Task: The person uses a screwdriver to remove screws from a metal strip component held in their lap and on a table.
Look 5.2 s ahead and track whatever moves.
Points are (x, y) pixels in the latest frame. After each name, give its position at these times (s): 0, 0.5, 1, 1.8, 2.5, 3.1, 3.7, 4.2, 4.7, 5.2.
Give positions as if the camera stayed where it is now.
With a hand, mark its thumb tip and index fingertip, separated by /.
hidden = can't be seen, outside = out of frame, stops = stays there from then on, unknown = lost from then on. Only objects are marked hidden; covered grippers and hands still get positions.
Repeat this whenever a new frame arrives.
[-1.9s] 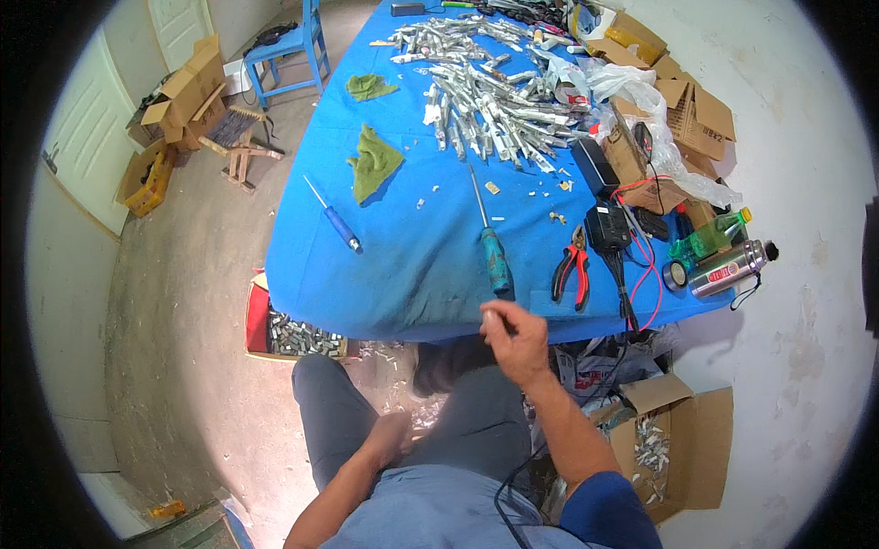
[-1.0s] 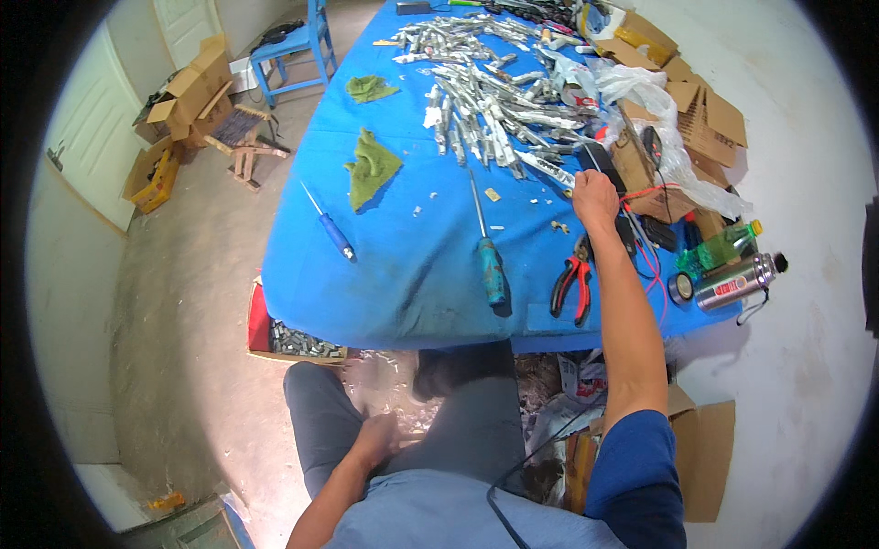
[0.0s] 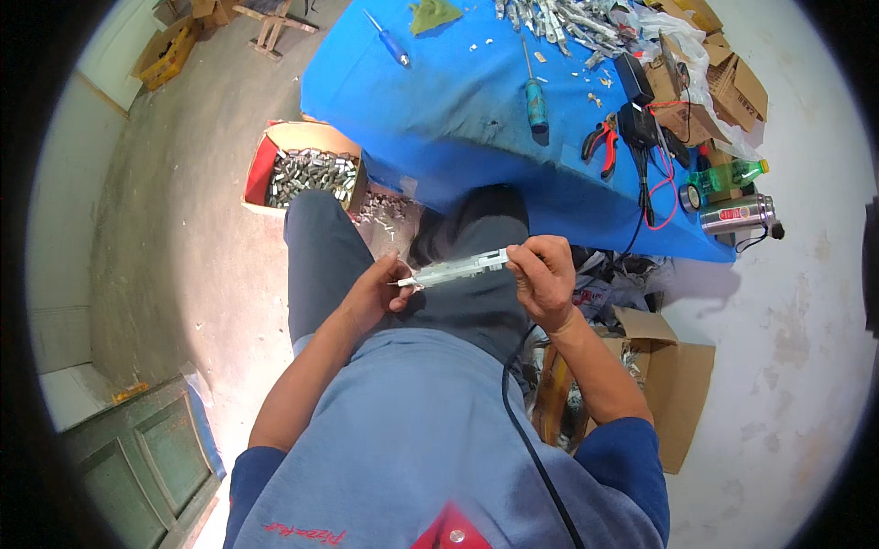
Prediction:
silver-white metal strip component: (450, 270) (455, 307) (463, 293) (462, 302) (452, 322) (429, 311) (409, 283) (429, 296) (434, 314) (438, 309)
short white plastic fragment: hidden hidden hidden hidden hidden (461, 287) (518, 294) hidden hidden hidden
left hand: (390, 247)/(407, 281) (433, 305)/(426, 331) (441, 302)/(432, 326) (452, 317)/(443, 328) (458, 331)/(445, 320) (443, 309)/(428, 306) (433, 287)/(423, 298) (445, 303)/(432, 307) (448, 320)/(441, 309) (453, 315)/(445, 317)
right hand: (512, 263)/(514, 249) (506, 276)/(509, 265) (502, 264)/(487, 256) (490, 269)/(493, 253) (477, 321)/(478, 285) (454, 300)/(469, 270) (520, 300)/(512, 294) (662, 353)/(658, 350) (456, 276)/(448, 288) (470, 269)/(455, 271)

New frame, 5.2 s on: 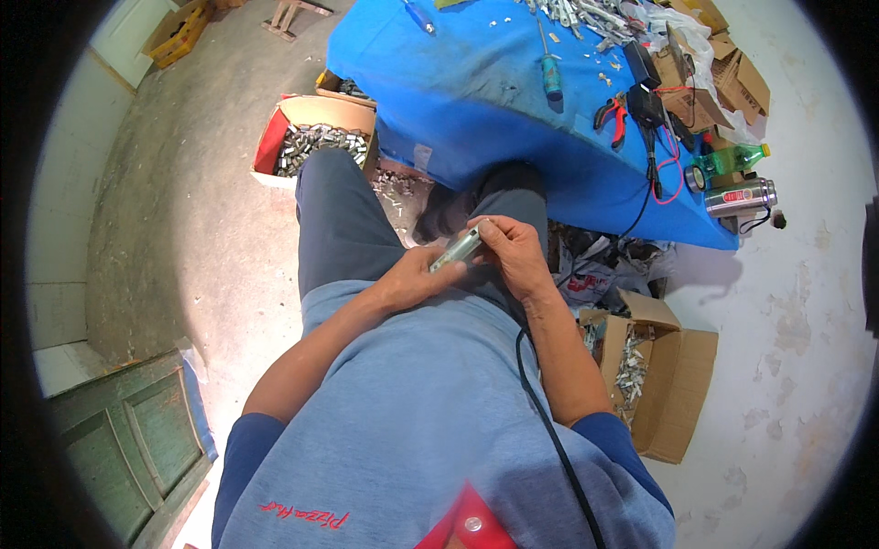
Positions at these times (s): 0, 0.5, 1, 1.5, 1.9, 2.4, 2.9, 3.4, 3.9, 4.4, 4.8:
silver-white metal strip component: (457, 248) (457, 242) (450, 239) (460, 233) (457, 232) (448, 218) (441, 209) (447, 218) (450, 240) (447, 232) (447, 231)
long white plastic cover strip: hidden hidden hidden hidden hidden hidden hidden hidden hidden (452, 250) (481, 286)
left hand: (467, 267)/(457, 274) (461, 259)/(451, 276) (436, 234)/(446, 271) (449, 244)/(444, 267) (451, 248)/(441, 255) (430, 230)/(434, 258) (429, 221)/(436, 251) (435, 232)/(434, 255) (433, 235)/(440, 271) (425, 224)/(440, 273) (431, 227)/(438, 267)
right hand: (485, 222)/(469, 226) (480, 210)/(469, 227) (482, 207)/(469, 218) (469, 229)/(457, 221) (466, 226)/(456, 214) (462, 242)/(451, 228) (447, 215)/(447, 216) (452, 224)/(448, 223) (463, 242)/(446, 227) (465, 234)/(458, 239) (500, 281)/(501, 274)

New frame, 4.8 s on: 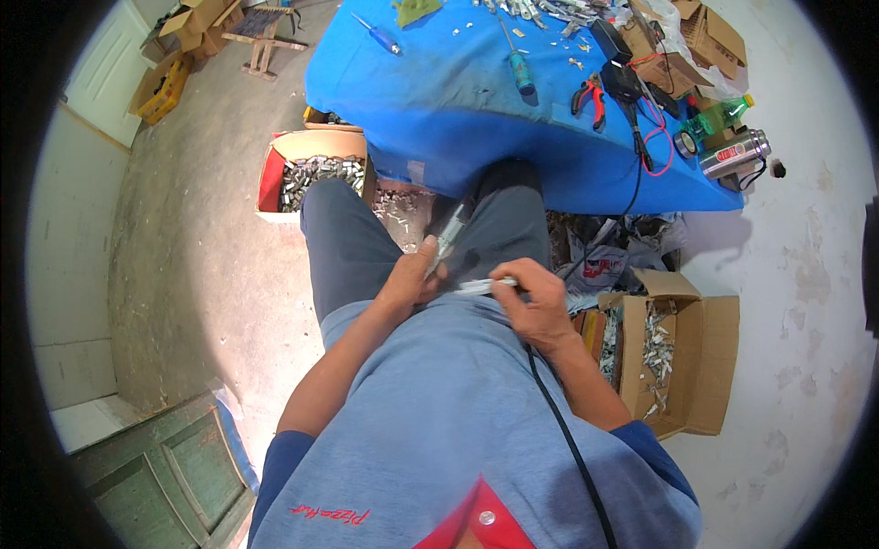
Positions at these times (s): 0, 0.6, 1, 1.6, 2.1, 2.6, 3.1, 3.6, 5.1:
silver-white metal strip component: (446, 239) (447, 232) (447, 169) (456, 114) (458, 101) (458, 96) (457, 96) hidden (452, 94)
teal-handled screwdriver: (516, 58) (516, 58) (516, 58) (534, 80) (549, 131) (541, 135) (541, 135) (542, 131) (537, 120)
long white plastic cover strip: (483, 285) (681, 343) hidden hidden hidden hidden hidden hidden hidden
left hand: (430, 237)/(443, 274) (426, 231)/(443, 266) (429, 168)/(444, 209) (438, 114)/(453, 142) (446, 104)/(455, 131) (452, 105)/(460, 134) (454, 107)/(461, 135) unknown
right hand: (501, 278)/(502, 271) (681, 274)/(688, 274) (538, 96)/(548, 90) (559, 103)/(548, 109) (585, 176)/(585, 153) (577, 177)/(576, 153) (577, 176)/(574, 152) (583, 172)/(574, 146) (576, 164)/(567, 136)

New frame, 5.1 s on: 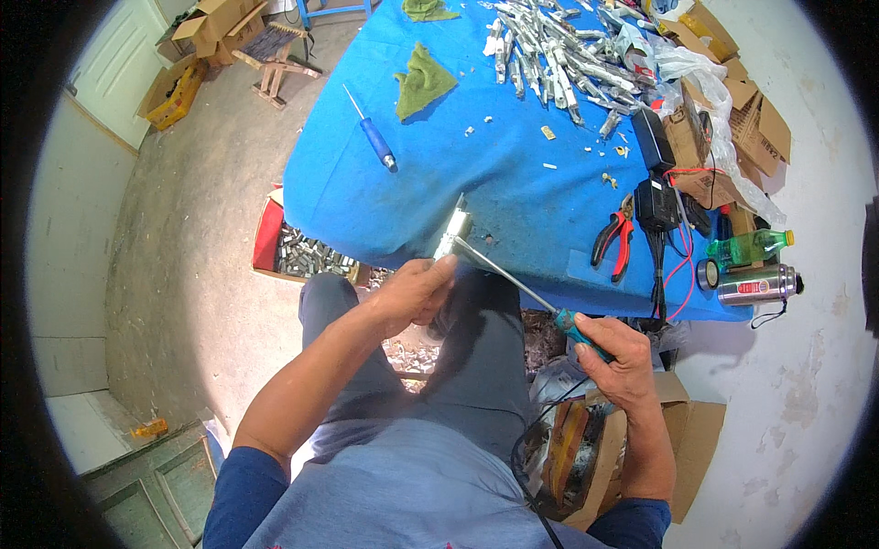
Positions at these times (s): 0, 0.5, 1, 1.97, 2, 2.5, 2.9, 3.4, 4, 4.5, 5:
teal-handled screwdriver: (547, 305) (550, 300) (545, 289) (550, 283) (550, 284) (550, 289) (551, 298) (550, 292) (553, 284) (562, 279) (557, 308)
right hand: (580, 349)/(578, 317) (587, 343)/(584, 312) (588, 334)/(581, 298) (599, 327)/(587, 292) (599, 327)/(588, 291) (599, 335)/(587, 299) (598, 336)/(590, 301) (596, 327)/(590, 304) (597, 322)/(592, 289) (609, 309)/(602, 280) (602, 342)/(598, 313)

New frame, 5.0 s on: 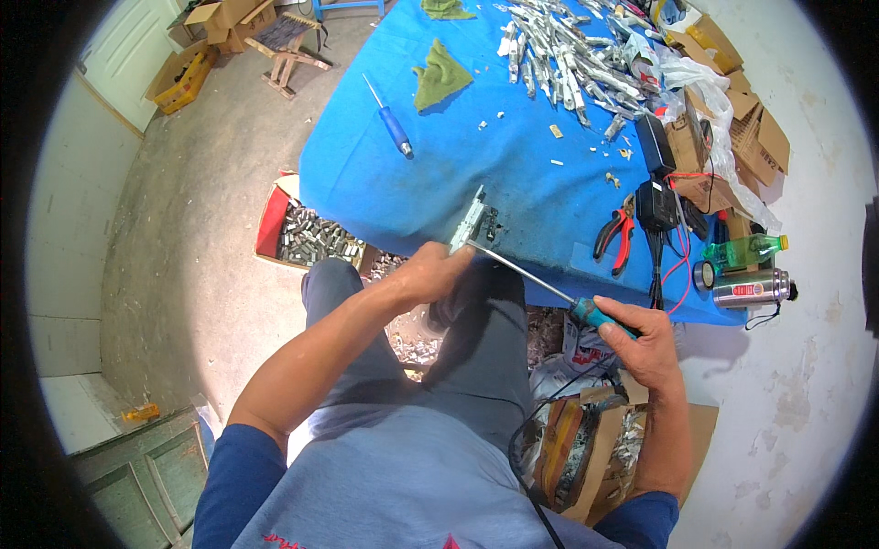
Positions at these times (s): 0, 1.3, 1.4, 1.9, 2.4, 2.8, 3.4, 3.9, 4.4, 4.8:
silver-white metal strip component: (468, 222) (468, 219) (467, 218) (467, 216) (461, 214) stops
teal-handled screwdriver: (562, 295) (557, 283) (555, 283) (550, 285) (535, 292) (532, 288) (526, 289) (523, 291) (527, 284) (528, 283)
left hand: (476, 246)/(453, 277) (475, 243)/(456, 275) (474, 241)/(456, 271) (474, 239)/(454, 270) (472, 242)/(452, 272) (470, 237)/(451, 272) (468, 245)/(450, 275) (456, 227)/(439, 266) stops
right hand: (604, 328)/(600, 300) (597, 318)/(595, 287) (594, 322)/(593, 290) (585, 324)/(586, 295) (565, 330)/(565, 300) (560, 328)/(564, 300) (555, 328)/(556, 305) (556, 331)/(548, 299) (556, 320)/(553, 297) (556, 317)/(553, 296)

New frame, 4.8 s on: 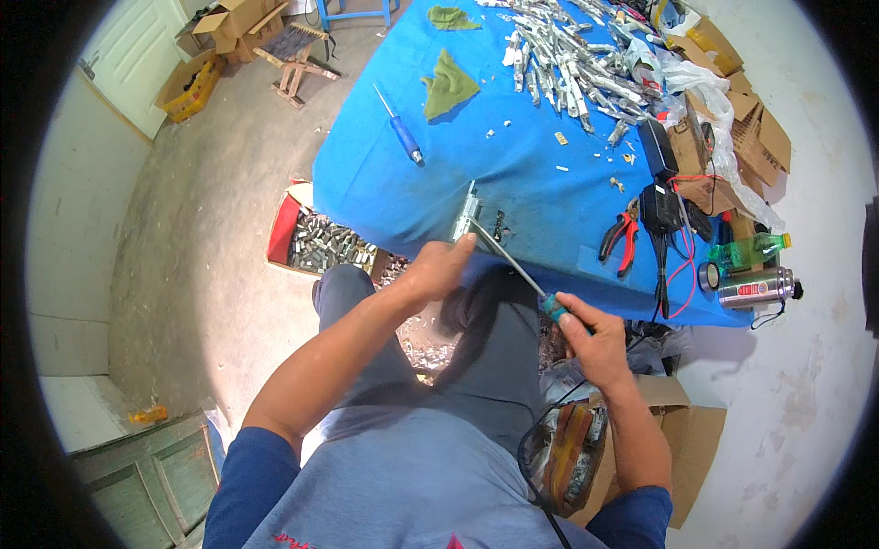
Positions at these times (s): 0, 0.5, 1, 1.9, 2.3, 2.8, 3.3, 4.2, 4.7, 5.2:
left hand: (472, 233)/(451, 268) (457, 230)/(446, 272) (464, 227)/(443, 271) (468, 231)/(445, 272) (469, 230)/(447, 272) (469, 232)/(446, 272) (467, 229)/(442, 267) (470, 230)/(449, 272) (457, 228)/(433, 264) (459, 228)/(439, 267)
right hand: (563, 319)/(560, 299) (578, 307)/(569, 289) (574, 307)/(567, 292) (567, 321)/(559, 294) (562, 314)/(551, 292) (559, 313)/(551, 294) (560, 308)/(549, 293) (546, 316)/(548, 290) (560, 301)/(547, 287) (556, 310)/(546, 289)

